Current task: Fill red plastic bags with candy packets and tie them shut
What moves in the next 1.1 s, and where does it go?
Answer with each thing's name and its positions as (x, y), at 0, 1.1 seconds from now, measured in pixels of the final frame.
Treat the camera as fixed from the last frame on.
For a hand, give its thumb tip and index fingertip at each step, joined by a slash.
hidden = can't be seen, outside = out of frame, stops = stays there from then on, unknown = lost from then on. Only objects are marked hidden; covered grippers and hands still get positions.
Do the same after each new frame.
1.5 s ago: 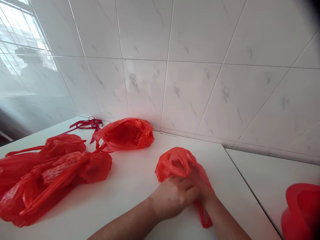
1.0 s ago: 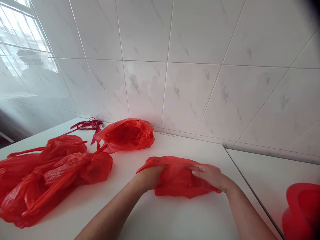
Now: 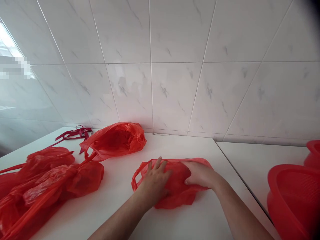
red plastic bag: (176, 183) (174, 161)
left hand: (168, 190)/(172, 177) (172, 182)/(181, 182)
right hand: (189, 181)/(179, 167) (202, 158)/(202, 158)

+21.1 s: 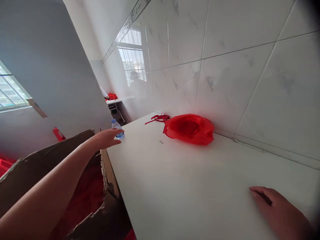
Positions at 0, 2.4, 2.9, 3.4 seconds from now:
bundle of red plastic bags: (189, 129) (208, 151) (188, 121) (192, 128)
small plastic water bottle: (118, 131) (124, 125) stops
left hand: (120, 141)/(124, 132) (177, 137)/(175, 133) (167, 118)/(162, 114) (212, 148)/(220, 148)
right hand: (253, 192)/(251, 192) (223, 166)/(232, 171) unknown

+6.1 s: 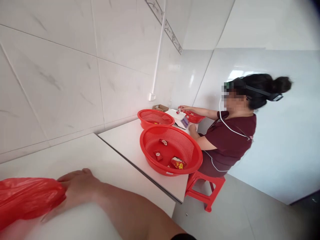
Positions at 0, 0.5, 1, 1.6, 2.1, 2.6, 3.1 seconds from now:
red plastic bag: hidden (21, 204) (13, 205) (31, 193) (49, 177) (26, 190) (18, 236)

